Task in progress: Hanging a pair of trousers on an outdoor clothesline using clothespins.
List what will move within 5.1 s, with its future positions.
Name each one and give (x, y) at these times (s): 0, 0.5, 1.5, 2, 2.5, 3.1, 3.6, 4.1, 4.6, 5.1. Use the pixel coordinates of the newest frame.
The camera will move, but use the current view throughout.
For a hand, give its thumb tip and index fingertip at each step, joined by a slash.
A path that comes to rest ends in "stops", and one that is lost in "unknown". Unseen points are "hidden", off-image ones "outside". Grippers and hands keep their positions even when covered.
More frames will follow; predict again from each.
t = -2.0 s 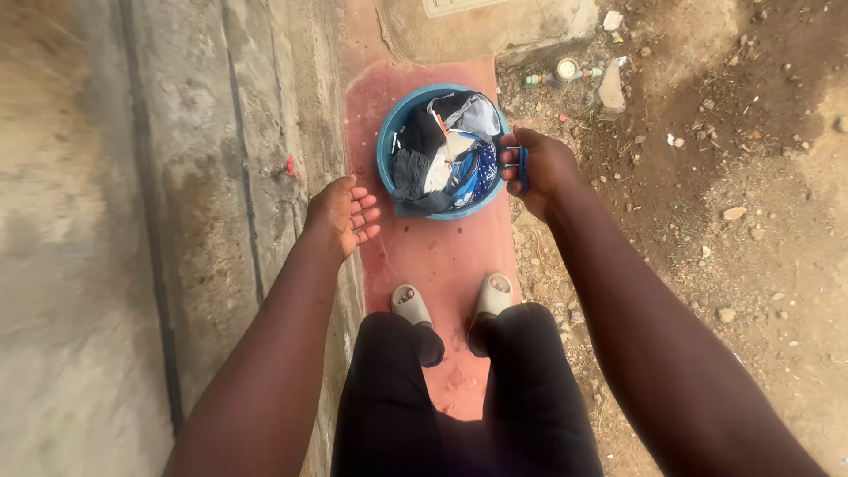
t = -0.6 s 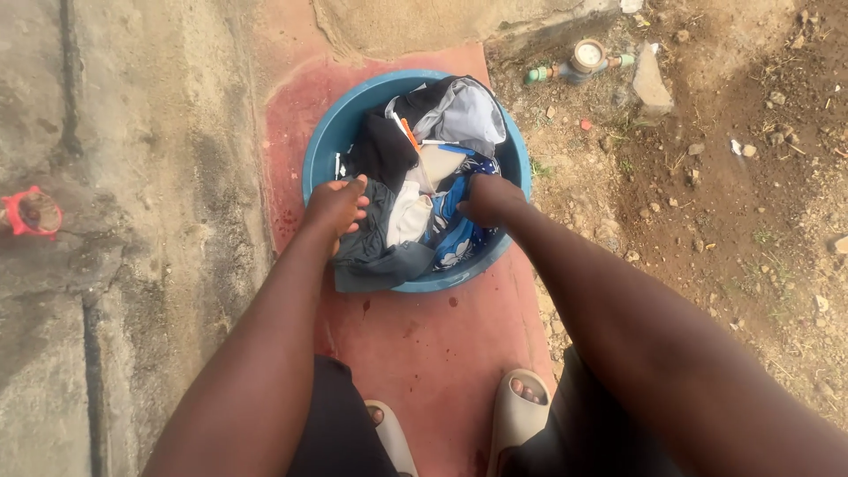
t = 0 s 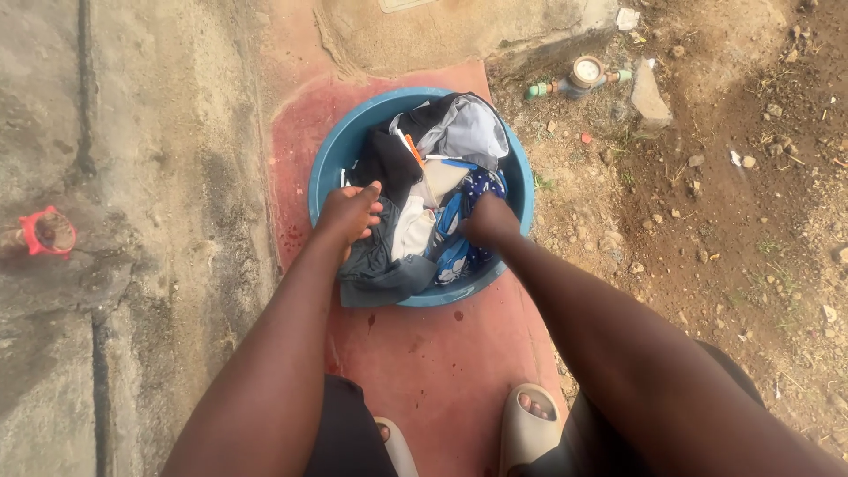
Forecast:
black trousers with grey lining: (420, 138) (420, 138) (420, 138) (420, 138) (420, 138) (420, 138) (414, 157) (411, 164) (404, 205) (412, 232)
blue and white patterned cloth: (462, 228) (456, 205) (465, 202) (475, 212) (473, 196) (481, 197) stops
dark grey-green garment: (378, 265) (378, 265) (392, 274) (391, 262) (390, 263) (407, 258) (401, 263) (404, 295) stops
left hand: (377, 185)/(376, 198) (382, 188)/(381, 201) (407, 203)/(394, 190) (393, 217)/(356, 194) (395, 234)/(379, 213) (385, 194)/(376, 196) (410, 204)/(384, 197) (397, 157)/(378, 166) (371, 199)/(387, 190) (408, 195)/(398, 227)
right hand: (463, 227)/(480, 215) (417, 259)/(421, 245) (466, 250)/(469, 251) (495, 230)/(496, 220) (438, 226)/(434, 208) (446, 250)/(438, 239) (440, 257)/(431, 246) (439, 246)/(435, 221) (448, 169)/(452, 199) (432, 172)/(426, 180)

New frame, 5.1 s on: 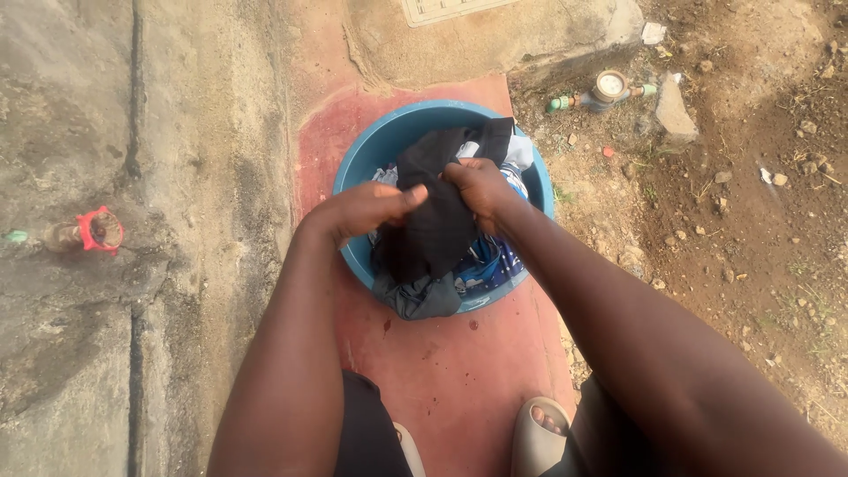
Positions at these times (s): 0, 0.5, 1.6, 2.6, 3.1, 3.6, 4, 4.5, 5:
black trousers with grey lining: (435, 209) (382, 194) (430, 177) (431, 164) (443, 189) (441, 187) (447, 194) (453, 229) (453, 206)
left hand: (420, 193)/(409, 224) (383, 174)/(390, 175) (406, 132)/(419, 145) (428, 134)/(449, 138) (415, 160)/(417, 172) (417, 158)/(422, 170) (429, 139)/(441, 144) (464, 202)/(474, 195) (435, 172)/(438, 186)
right hand: (444, 172)/(438, 179) (387, 244)/(389, 244) (404, 255)/(413, 232) (438, 198)/(439, 203) (476, 200)/(473, 201) (460, 148)/(476, 193) (471, 172)/(474, 218) (485, 179)/(460, 181) (471, 181)/(470, 192)

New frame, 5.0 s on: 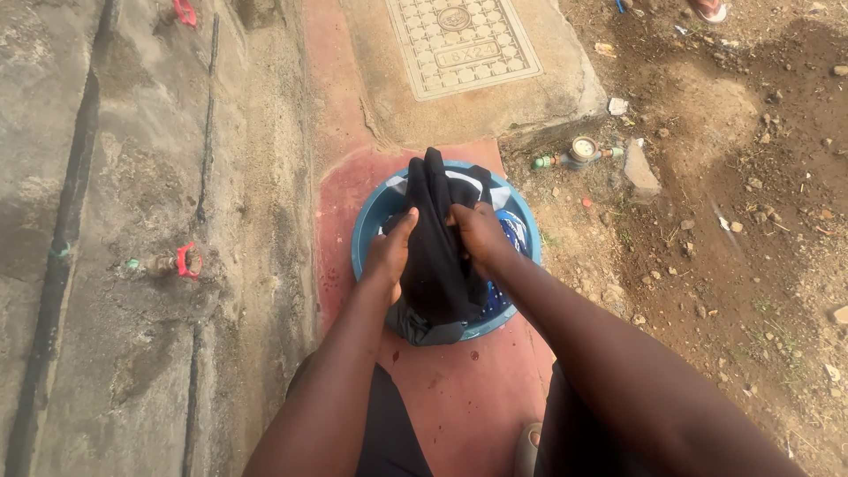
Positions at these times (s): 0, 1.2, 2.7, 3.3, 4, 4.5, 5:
black trousers with grey lining: (436, 241) (390, 254) (443, 269) (448, 265) (454, 267) stops
left hand: (414, 211)/(416, 223) (361, 221)/(385, 215) (400, 237)/(423, 217) (407, 229)/(427, 223) (411, 226)/(437, 223) stops
right hand: (447, 216)/(448, 226) (430, 276)/(407, 254) (492, 283)/(466, 271) (492, 279)/(472, 272) (496, 276)/(477, 271) (500, 276)/(481, 271) (503, 276)/(479, 268)

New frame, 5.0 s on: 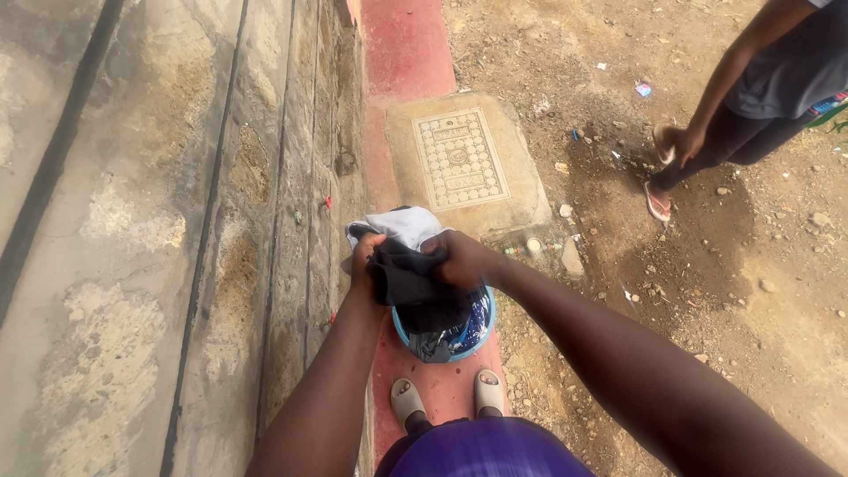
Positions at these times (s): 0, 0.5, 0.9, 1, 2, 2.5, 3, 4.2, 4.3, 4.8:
black trousers with grey lining: (411, 268) (410, 267) (411, 265) (409, 266) (421, 256) (406, 235) (428, 241) (444, 217) (447, 208) (436, 228)
left hand: (381, 234)/(400, 235) (376, 226)/(403, 220) (377, 228)/(401, 223) (378, 227)/(403, 222) (395, 235)/(410, 220) (391, 218)/(402, 207) (409, 231)/(424, 217) (403, 203)/(406, 176) (408, 194)/(410, 169) (418, 202)/(425, 168)
right hand: (441, 275)/(425, 268) (440, 275)/(425, 268) (444, 273)/(428, 264) (445, 274)/(430, 264) (454, 270)/(450, 255) (464, 228)/(461, 230) (446, 206)/(444, 217) (512, 166)/(509, 163) (507, 167)/(505, 167) (461, 164)/(481, 159)

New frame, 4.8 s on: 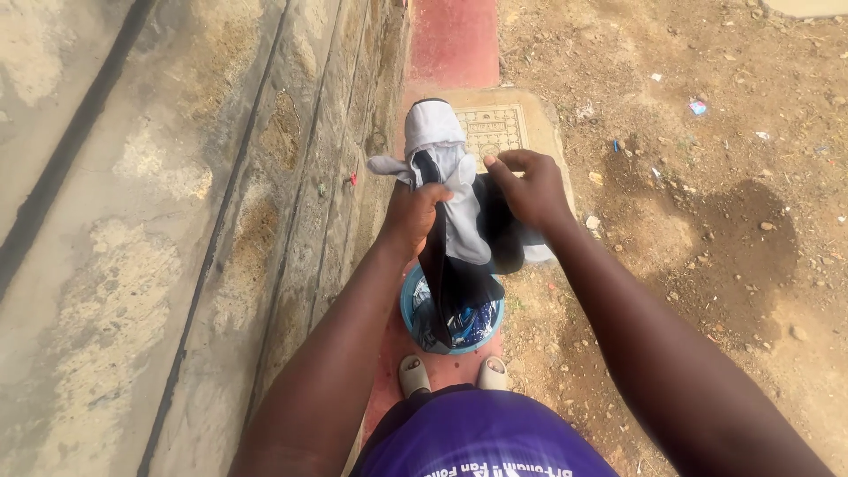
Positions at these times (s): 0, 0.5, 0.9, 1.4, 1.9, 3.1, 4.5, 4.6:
black trousers with grey lining: (460, 219) (446, 214) (456, 216) (466, 226) (476, 229) (468, 236) (461, 236) (461, 236)
left hand: (445, 191)/(454, 161) (461, 204)/(465, 188) (432, 189)/(448, 192) (419, 215)/(375, 220) (457, 193)/(466, 180) (467, 216)/(465, 199) (452, 188)/(451, 195) (451, 187)/(450, 196)
right hand: (490, 160)/(509, 157) (425, 189)/(444, 170) (467, 157)/(463, 183) (485, 155)/(479, 178) (494, 152)/(480, 169) (500, 153)/(498, 175) (503, 185)/(496, 180) (507, 177)/(505, 179)

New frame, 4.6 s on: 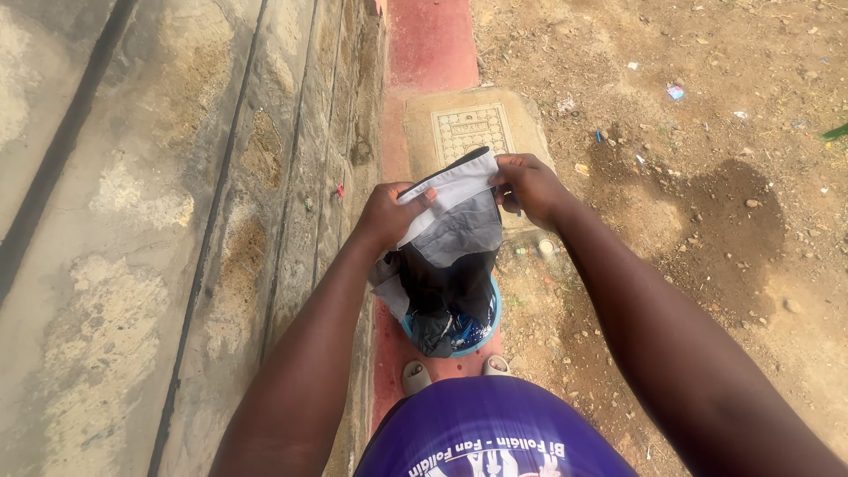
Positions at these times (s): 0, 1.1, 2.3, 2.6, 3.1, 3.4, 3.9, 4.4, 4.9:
black trousers with grey lining: (450, 242) (447, 244) (440, 248) (431, 260) (395, 249) (414, 249) (404, 247) stops
left hand: (435, 194)/(436, 203) (434, 195)/(437, 196) (392, 231)/(393, 224) (399, 209)/(401, 203) (378, 180)/(394, 183) (387, 175)/(400, 179) (387, 171)/(395, 189) (381, 180)/(386, 191) (376, 173)/(382, 185)
right hand: (491, 179)/(489, 181) (477, 194)/(471, 183) (433, 178)/(435, 199) (404, 204)/(410, 220) (393, 229)/(402, 238) (483, 196)/(505, 186) (466, 247)/(481, 248) (478, 244)/(477, 243) (459, 235)/(465, 254)

